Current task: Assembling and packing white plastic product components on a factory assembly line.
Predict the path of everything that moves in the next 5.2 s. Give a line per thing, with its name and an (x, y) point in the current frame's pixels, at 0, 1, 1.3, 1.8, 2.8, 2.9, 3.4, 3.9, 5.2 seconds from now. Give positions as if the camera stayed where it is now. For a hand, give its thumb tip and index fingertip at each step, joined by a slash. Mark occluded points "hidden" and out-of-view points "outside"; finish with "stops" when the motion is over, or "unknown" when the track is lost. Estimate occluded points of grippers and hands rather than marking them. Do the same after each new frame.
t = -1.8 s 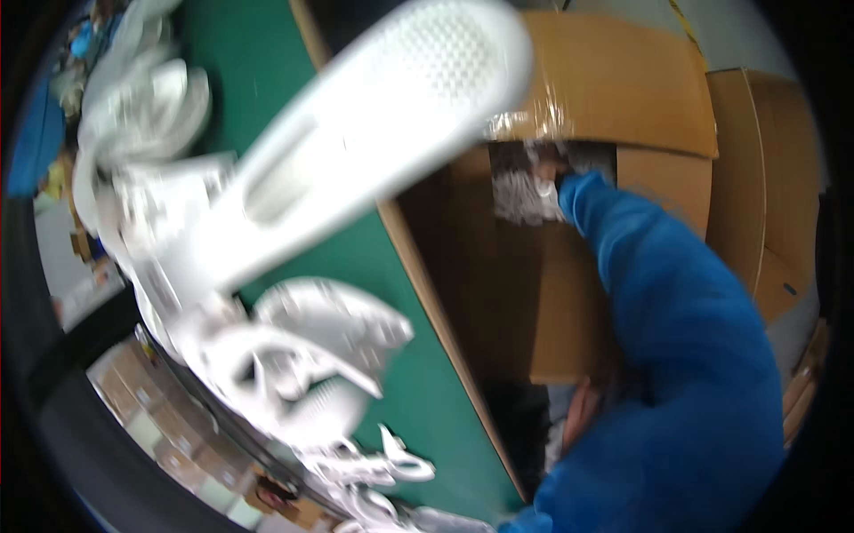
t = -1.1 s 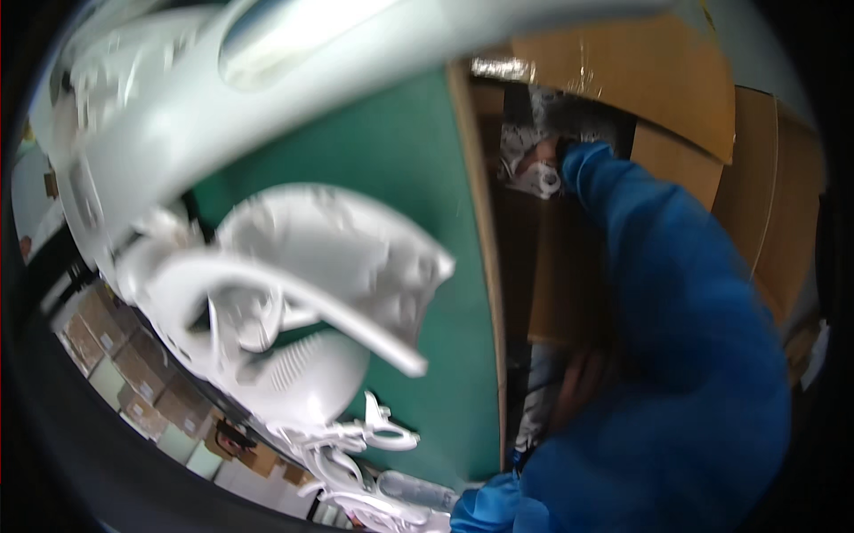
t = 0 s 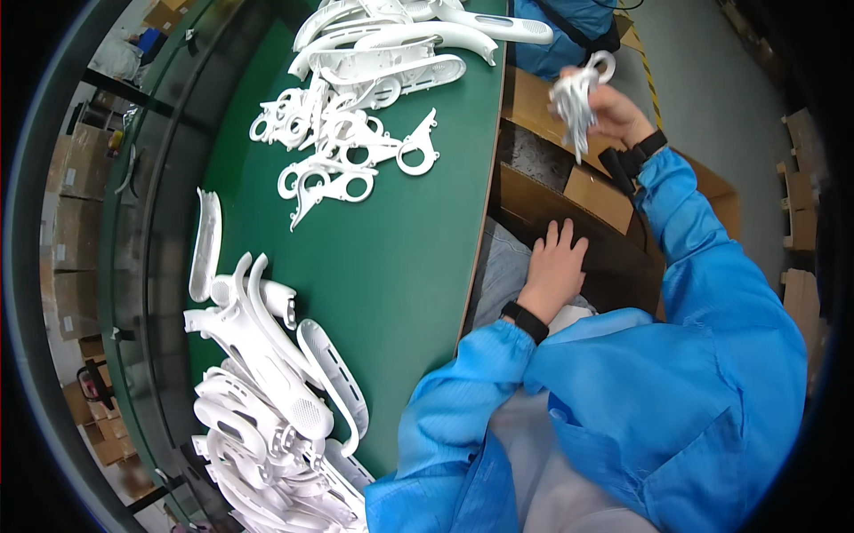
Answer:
bunch of white plastic ring parts: (579, 101) (326, 132) (326, 132) (326, 132) hidden hidden hidden hidden hidden
brown cardboard box with taped flaps: (567, 200) (554, 210) (556, 223) (557, 171) (560, 199) stops
curved white plastic shell with grille: (205, 245) (205, 245) (205, 245) (205, 245) (222, 127) (169, 140) (399, 218) (413, 297) (389, 262)
white plastic ring with pointed tail: (418, 149) (418, 149) (418, 149) (418, 149) (418, 149) (418, 149) (418, 149) (427, 186) (427, 220)
left hand: (578, 273)/(581, 239) (574, 246)/(569, 242) (577, 257)/(583, 249) (574, 242)/(581, 208) (419, 250)/(423, 236) (404, 258)/(407, 245) (409, 248)/(375, 214) (410, 313)/(389, 284) (426, 268)/(413, 263)
right hand: (586, 97)/(555, 75) (309, 156)/(270, 111) (345, 101)/(339, 79) (674, 360)/(683, 349) (214, 121)/(211, 122) (170, 115)/(167, 110) (424, 198)/(403, 191) (443, 175)/(422, 164) (441, 224)/(428, 208)

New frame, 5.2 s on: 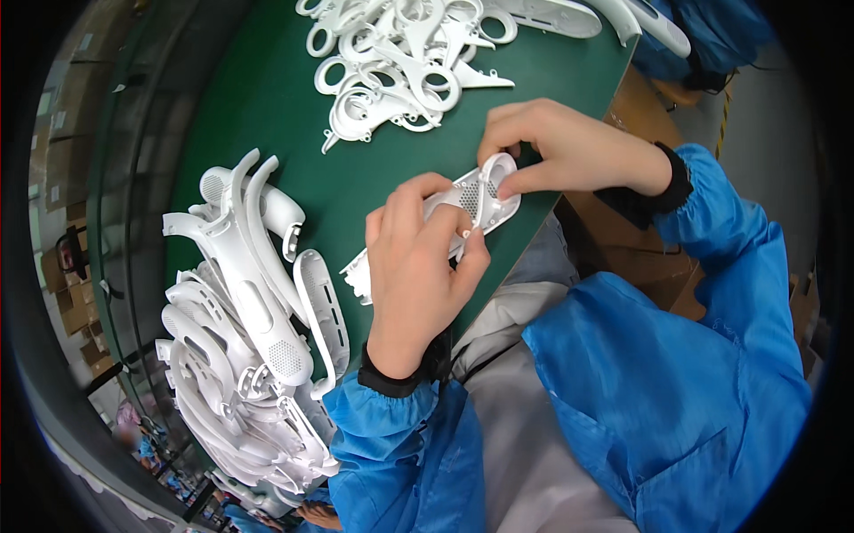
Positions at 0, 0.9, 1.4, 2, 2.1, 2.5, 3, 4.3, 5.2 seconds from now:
curved white plastic shell with grille: (434, 224) (436, 235) (430, 256) (100, 337) (116, 267) (105, 252) stops
white plastic ring with pointed tail: (491, 184) (485, 204) (481, 208) hidden hidden hidden hidden hidden hidden
curved white plastic shell with grille: hidden hidden hidden hidden (145, 389) (145, 389) (145, 389) (145, 389) (213, 239)
white plastic ring with pointed tail: hidden hidden hidden hidden hidden hidden (410, 35) (137, 157) (425, 124)
left hand: (469, 238)/(456, 228) (472, 245)/(463, 234) (461, 226)/(441, 209) (476, 262)/(476, 256) (484, 245)/(486, 238) (486, 238)/(487, 233) (480, 229)/(480, 225) (498, 200)/(498, 203) (366, 210)/(371, 132)
right hand: (506, 196)/(496, 169) (500, 203)/(483, 174) (473, 212)/(477, 188) (440, 11)/(469, 23) (339, 14)/(377, 13) (258, 30)/(266, 23) (425, 50)/(403, 33) (157, 153)/(156, 146) (375, 104)/(396, 96)

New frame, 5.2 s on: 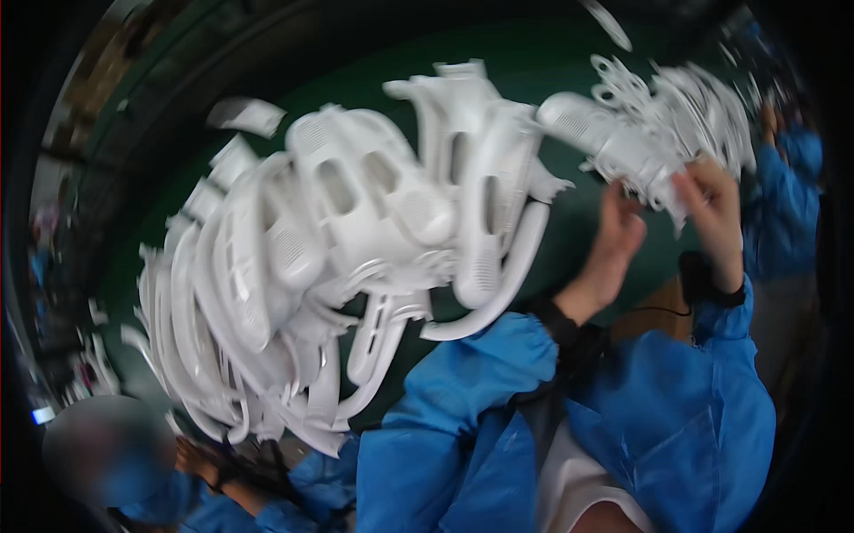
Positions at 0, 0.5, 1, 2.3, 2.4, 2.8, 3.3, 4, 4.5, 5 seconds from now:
curved white plastic shell with grille: (617, 147) (636, 253) (655, 243) (638, 220) (647, 158) (508, 23) (574, 18) (652, 25) stops
white plastic ring with pointed tail: (681, 203) (692, 242) (640, 248) (673, 231) hidden hidden hidden hidden hidden hidden
curved white plastic shell with grille: (247, 116) (247, 116) (247, 116) (247, 116) (247, 116) (247, 116) (403, 29) (628, 220) (563, 269) (572, 253)
white plastic ring with pointed tail: hidden hidden hidden hidden hidden hidden hidden hidden (646, 190) (688, 227)
left hand: (629, 215)/(617, 177) (620, 240)/(620, 225) (628, 259)/(621, 243) (656, 252)/(668, 223) (657, 252)/(665, 227) (616, 240)/(613, 237) (628, 227)/(622, 217) (629, 228)/(626, 208) (600, 265)/(594, 248) (615, 245)/(623, 214)
right hand: (671, 177)/(673, 180) (695, 246)/(690, 232) (642, 255)/(640, 251) (668, 225)/(667, 224) (691, 187)/(687, 196) (539, 27)/(546, 35) (452, 38)/(462, 38) (650, 302)/(652, 281) (643, 207)/(641, 180) (692, 229)/(684, 201)

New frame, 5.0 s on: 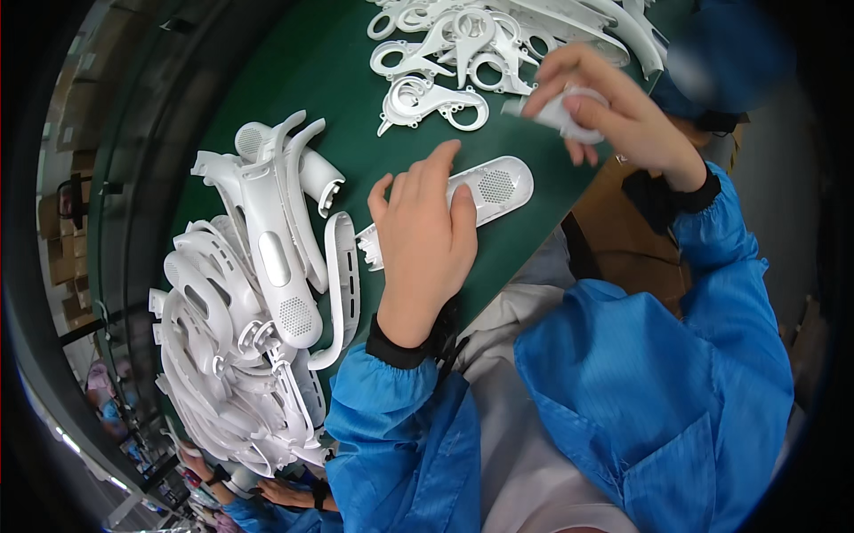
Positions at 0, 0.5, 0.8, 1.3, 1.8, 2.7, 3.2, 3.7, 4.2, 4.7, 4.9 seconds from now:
curved white plastic shell with grille: (454, 208) (460, 206) (458, 207) (451, 216) (476, 166) outside stops
white plastic ring with pointed tail: (566, 113) (515, 180) (510, 181) (500, 186) (538, 161) hidden hidden hidden hidden hidden hidden
white plastic ring with pointed tail: hidden hidden hidden hidden hidden outside outside outside outside outside (115, 131)
left hand: (462, 195)/(456, 151) (487, 208)/(476, 202) (487, 213)/(476, 210) (476, 214)/(460, 189) (483, 244)/(479, 205) (500, 221)/(500, 215) (520, 216)/(524, 211) (498, 223)/(501, 217) (495, 220)/(498, 212) (512, 210)/(517, 205) (521, 203)/(527, 199)
right hand: (576, 111)/(536, 82) (530, 183)/(515, 161) (523, 193)/(514, 170) (508, 198)/(496, 173) (535, 160)/(543, 148) outside outside outside outside (227, 4)/(209, 15) (112, 139)/(105, 149)

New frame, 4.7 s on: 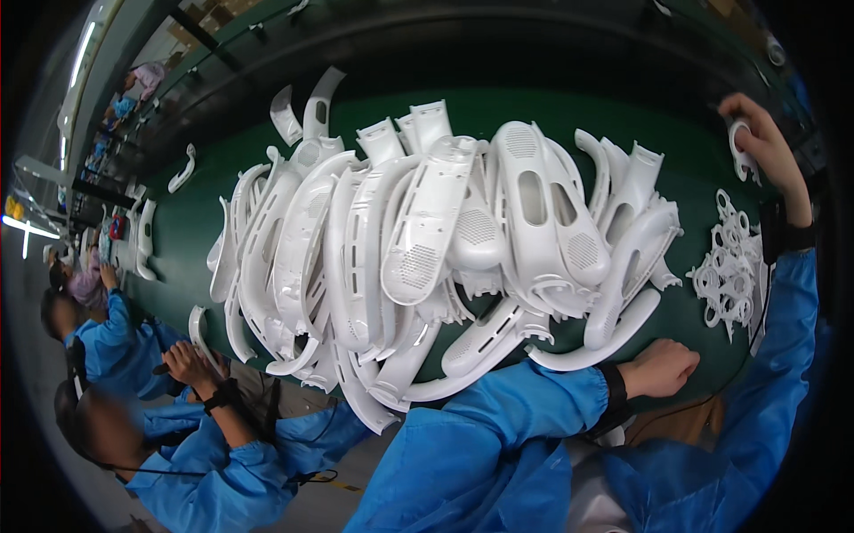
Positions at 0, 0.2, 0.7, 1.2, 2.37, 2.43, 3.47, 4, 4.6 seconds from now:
white plastic ring with pointed tail: (741, 147) (665, 56) (532, 61) (741, 303) (671, 391) (668, 390) (652, 366) (661, 374) (688, 375)
curved white plastic shell with grille: (284, 116) (284, 116) (284, 116) (284, 116) (396, 106) (398, 103) (348, 67) (257, 204) (658, 396)
left hand: (677, 373)/(680, 373) (680, 374)/(684, 374) (684, 377)/(684, 374) (660, 403)/(663, 397) (377, 136)/(370, 123) (377, 138)/(369, 132) (344, 57)/(362, 78) (238, 187)/(269, 206) (639, 392)/(648, 357)
right hand: (734, 132)/(720, 112) (654, 50)/(624, 27) (524, 58)/(518, 66) (734, 286)/(727, 297) (665, 395)/(649, 392) (664, 393)/(647, 389) (648, 371)/(631, 369) (661, 374)/(641, 374) (685, 369)/(688, 350)

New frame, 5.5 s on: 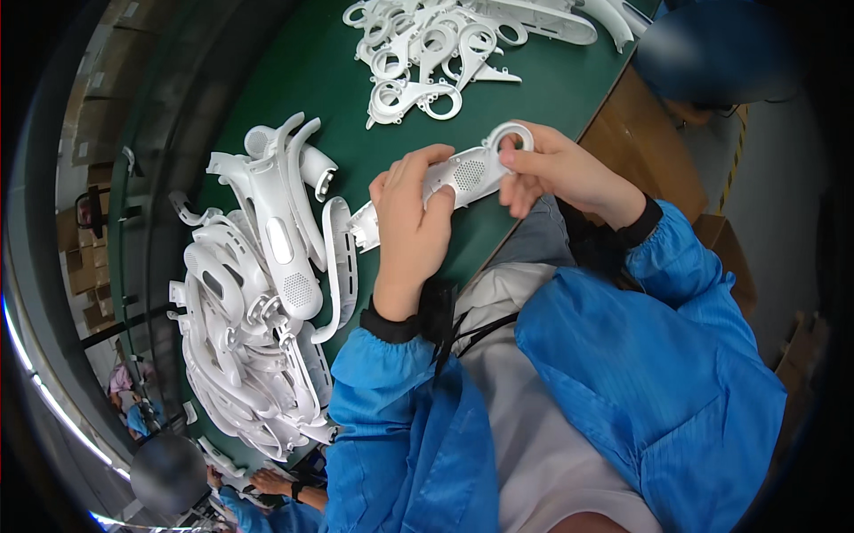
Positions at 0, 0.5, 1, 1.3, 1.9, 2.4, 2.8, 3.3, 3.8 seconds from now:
white plastic ring with pointed tail: (507, 144) (482, 170) (476, 171) (476, 176) hidden hidden hidden hidden hidden
curved white plastic shell with grille: (434, 193) (422, 196) (422, 199) (425, 203) (343, 0) outside outside stops
curved white plastic shell with grille: (187, 213) (187, 213) (187, 213) (187, 213) (187, 213) (250, 107) (255, 24) (516, 169) (470, 152)
left hand: (456, 182)/(450, 159) (466, 199)/(451, 201) (461, 197)/(448, 189) (450, 194)/(439, 176) (496, 141)/(493, 135) (531, 144)/(528, 136) (526, 140)/(522, 138) (398, 105)/(478, 117) (413, 179)/(418, 154)
right hand: (498, 153)/(494, 159) (492, 175)/(492, 155) (483, 186)/(467, 159) (477, 180)/(472, 161) outside (226, 92)/(203, 97) (253, 28)/(244, 23) (544, 155)/(545, 151) (477, 29)/(464, 6)

